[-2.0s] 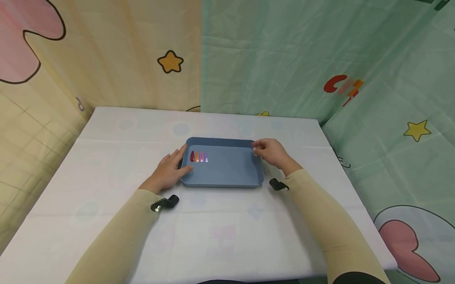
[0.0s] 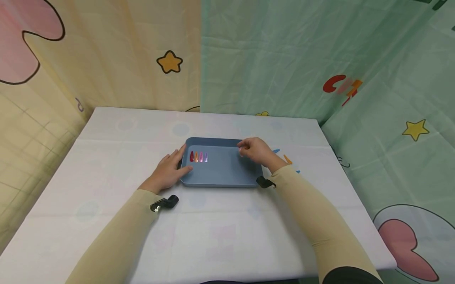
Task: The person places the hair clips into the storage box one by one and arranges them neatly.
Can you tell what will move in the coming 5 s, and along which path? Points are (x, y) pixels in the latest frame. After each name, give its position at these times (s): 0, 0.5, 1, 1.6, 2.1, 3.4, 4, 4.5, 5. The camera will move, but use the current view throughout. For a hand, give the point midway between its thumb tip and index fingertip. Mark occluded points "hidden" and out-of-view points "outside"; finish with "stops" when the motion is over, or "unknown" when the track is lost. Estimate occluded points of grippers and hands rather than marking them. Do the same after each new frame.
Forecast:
light pink hair clip: (240, 150) (238, 150) (236, 150) (231, 150) (231, 151) (228, 153) (214, 152) (213, 157) (212, 158)
right hand: (237, 148) (235, 149) (233, 149) (228, 149) (227, 150) (224, 152) (211, 151) (209, 156) (208, 158)

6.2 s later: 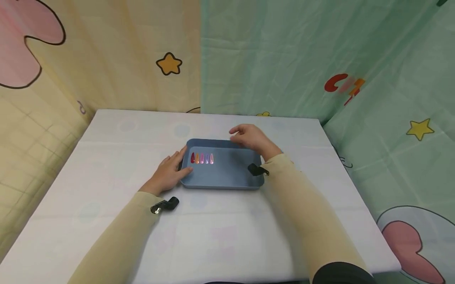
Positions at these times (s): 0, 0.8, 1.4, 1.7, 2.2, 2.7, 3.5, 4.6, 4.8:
blue hair clip: (296, 174) (296, 174) (296, 174) (295, 175) (295, 173) (293, 158) (274, 147) (253, 143) (249, 145)
right hand: (229, 137) (291, 162) (294, 174) (295, 175) (297, 174) (289, 159) (273, 145) (251, 143) (247, 142)

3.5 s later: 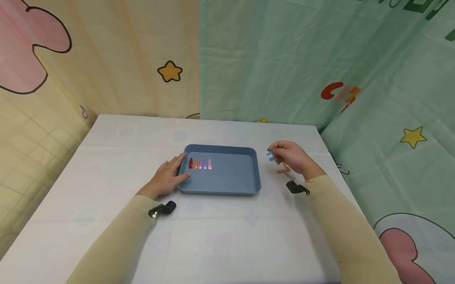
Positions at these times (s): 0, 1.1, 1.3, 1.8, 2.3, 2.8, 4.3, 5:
blue hair clip: (270, 153) (250, 149) (246, 150) (235, 151) (227, 150) (221, 153) (214, 163) (214, 164)
right hand: (270, 151) (248, 149) (244, 148) (233, 148) (226, 148) (219, 152) (212, 161) (212, 162)

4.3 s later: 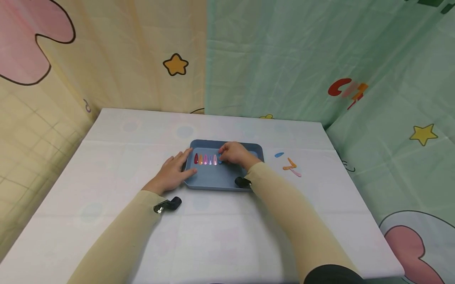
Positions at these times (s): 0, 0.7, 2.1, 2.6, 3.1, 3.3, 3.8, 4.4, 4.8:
right hand: (217, 157) (217, 158) (217, 159) (217, 158) (218, 158) (218, 158) (220, 154) (239, 140) (251, 143)

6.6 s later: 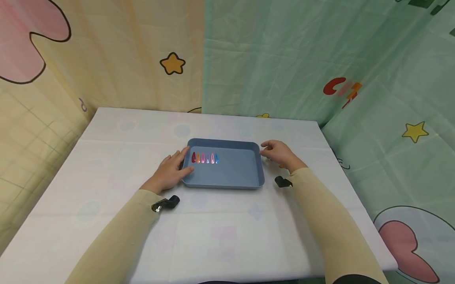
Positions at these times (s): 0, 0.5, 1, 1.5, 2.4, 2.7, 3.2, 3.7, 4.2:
right hand: (259, 149) (259, 150) (260, 150) (267, 149) (286, 159) (289, 165) (290, 164) (289, 162) (286, 160)

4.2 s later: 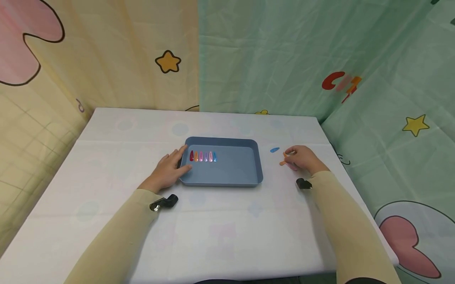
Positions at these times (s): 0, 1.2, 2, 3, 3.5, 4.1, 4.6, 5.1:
peach-orange hair clip: (283, 163) (282, 161) (283, 158) (284, 153) (284, 152) (283, 146) (278, 140) (268, 133)
right hand: (285, 157) (285, 161) (285, 158) (283, 154) (284, 153) (283, 143) (277, 135) (266, 132)

